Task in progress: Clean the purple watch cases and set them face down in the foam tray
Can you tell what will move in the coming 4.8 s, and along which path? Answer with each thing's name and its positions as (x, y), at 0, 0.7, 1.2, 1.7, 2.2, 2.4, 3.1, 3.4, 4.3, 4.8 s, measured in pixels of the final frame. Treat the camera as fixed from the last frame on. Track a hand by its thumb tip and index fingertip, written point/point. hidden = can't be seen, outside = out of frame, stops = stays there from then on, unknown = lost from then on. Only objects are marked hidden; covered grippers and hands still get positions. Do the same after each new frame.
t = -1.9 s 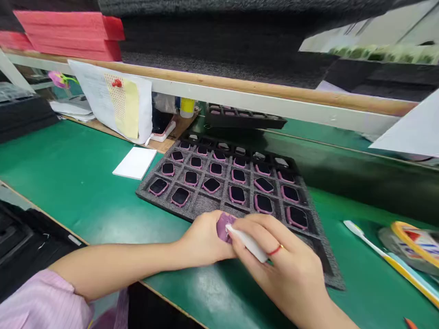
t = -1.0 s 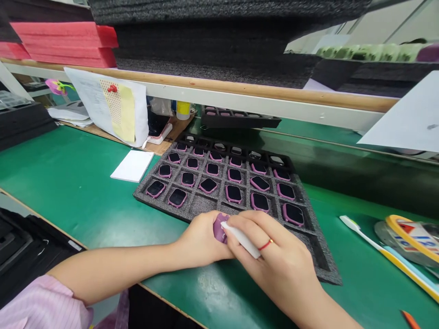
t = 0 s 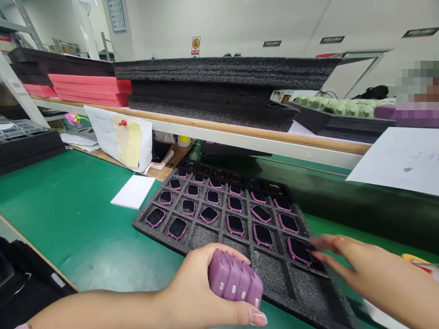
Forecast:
stack of purple watch cases: (235, 279) (240, 294) (245, 307) (245, 313) (245, 317) (246, 320) (243, 309) (249, 314) (246, 292) (233, 285)
folded white wipe: (330, 284) (380, 316) stops
left hand: outside/(240, 264) outside/(264, 297) outside/(259, 288) outside/(272, 302) outside/(270, 286) outside/(274, 280) outside/(249, 238) outside/(245, 233) (248, 306)/(262, 253) (252, 321)/(260, 259)
right hand: (306, 248)/(317, 244) (241, 257)/(212, 257) (287, 248)/(245, 229) (264, 255)/(225, 245) (316, 284)/(256, 233) outside/(282, 275) (231, 300)/(231, 278) (242, 323)/(247, 286) (265, 298)/(259, 277) (247, 292)/(250, 279)

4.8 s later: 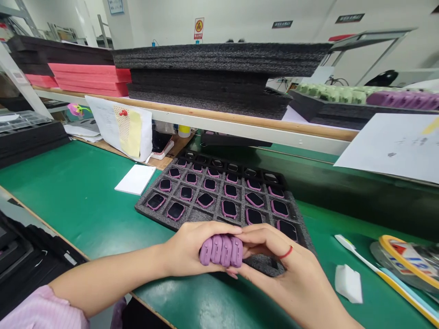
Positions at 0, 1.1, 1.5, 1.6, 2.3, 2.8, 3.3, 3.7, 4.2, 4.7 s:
stack of purple watch cases: (221, 251) (221, 250) (220, 243) (214, 236) (220, 238) (214, 236) (221, 242) stops
orange plastic pry stick: outside outside outside outside outside outside (372, 217) (293, 240) (283, 239) (286, 245)
left hand: (235, 278)/(245, 230) (234, 292)/(241, 246) (229, 254)/(232, 236) (230, 242)/(225, 225) (236, 252)/(231, 222) (230, 249)/(226, 226) (236, 266)/(234, 235) (238, 270)/(236, 235) stops
right hand: (233, 256)/(235, 245) (254, 258)/(242, 261) (250, 265)/(239, 261) (244, 265)/(232, 258) outside outside (329, 207)/(309, 223) (252, 240)/(251, 248) (250, 243)/(245, 249) (250, 248)/(243, 252)

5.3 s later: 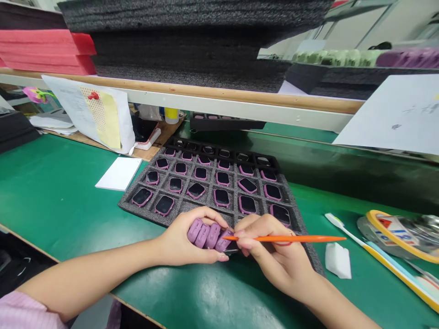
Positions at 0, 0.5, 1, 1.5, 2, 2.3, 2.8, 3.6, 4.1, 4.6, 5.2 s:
stack of purple watch cases: (209, 236) (209, 236) (209, 235) (209, 232) (212, 235) (215, 237) (217, 238) (217, 240) (216, 241) (217, 239) (220, 243)
orange plastic pry stick: (284, 239) (283, 241) (278, 243) (273, 215) (280, 236) (271, 223) (265, 220) (256, 228) (248, 250) (328, 233) (270, 308)
left hand: (230, 265)/(224, 229) (230, 264)/(224, 229) (230, 263)/(224, 227) (230, 257)/(224, 222) (224, 256)/(226, 225) (223, 253)/(227, 227) (227, 254)/(229, 230) (226, 257)/(228, 234) (226, 258)/(230, 234) (228, 256)/(227, 231) (225, 255)/(230, 234)
right hand: (242, 239)/(239, 246) (239, 239)/(237, 246) (235, 238)/(235, 247) (252, 216)/(251, 231) (240, 238)/(238, 245) (238, 231)/(238, 241) (235, 227)/(238, 241) (229, 236)/(237, 252) (229, 241)/(242, 261) (265, 218)/(257, 222) (250, 274)/(251, 291)

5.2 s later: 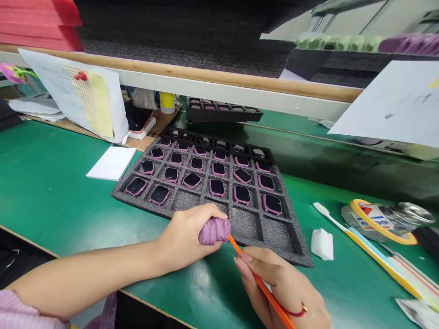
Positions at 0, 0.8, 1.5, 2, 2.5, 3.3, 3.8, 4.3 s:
orange plastic pry stick: (263, 287) (253, 284) (266, 275) (252, 277) (261, 278) (277, 280) (263, 280) (269, 277)
right hand: (243, 258)/(244, 273) (238, 257)/(235, 272) (246, 258)/(246, 265) (242, 263)/(235, 266) unknown

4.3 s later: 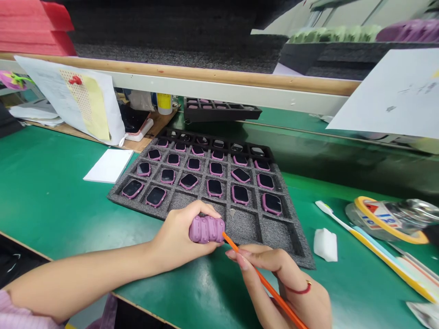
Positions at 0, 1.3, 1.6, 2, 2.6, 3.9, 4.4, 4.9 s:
stack of purple watch cases: (206, 229) (207, 232) (206, 229) (206, 231) (203, 227) (193, 221) (199, 224) (204, 233)
folded white wipe: (325, 244) (325, 244) (325, 244) (325, 244) (325, 244) (328, 204) (264, 217) (226, 244)
orange plastic pry stick: (265, 281) (259, 288) (301, 287) (277, 294) (262, 284) (317, 275) stops
left hand: (218, 244)/(217, 220) (215, 243)/(218, 221) (220, 242)/(216, 220) (216, 242)/(218, 222) (215, 241)/(214, 218) (213, 233)/(206, 211) (216, 238)/(210, 216) (215, 246)/(218, 223)
right hand: (244, 257)/(246, 268) (246, 262)/(247, 283) (261, 250)/(263, 258) (247, 262)/(247, 276) (239, 260)/(233, 268) (319, 205)/(315, 196) (245, 214)/(246, 207) (232, 239)/(224, 238)

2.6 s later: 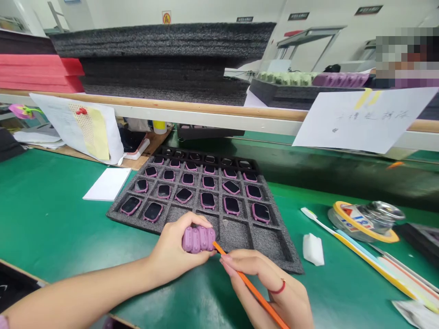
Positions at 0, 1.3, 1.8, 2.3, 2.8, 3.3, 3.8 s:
stack of purple watch cases: (199, 239) (189, 234) (195, 237) (200, 244) stops
folded white wipe: (313, 249) (303, 211) (247, 225) (218, 252) (223, 257) (225, 251) (236, 249)
orange plastic pry stick: (252, 288) (304, 279) stops
left hand: (210, 252)/(208, 230) (208, 245)/(201, 224) (211, 250)/(205, 229) (211, 257)/(212, 234) stops
right hand: (232, 268)/(226, 276) (300, 213)/(296, 205) (235, 224)/(235, 217) (225, 248)/(216, 247) (223, 249)/(215, 247) (223, 249)/(215, 246) (226, 243)/(226, 245)

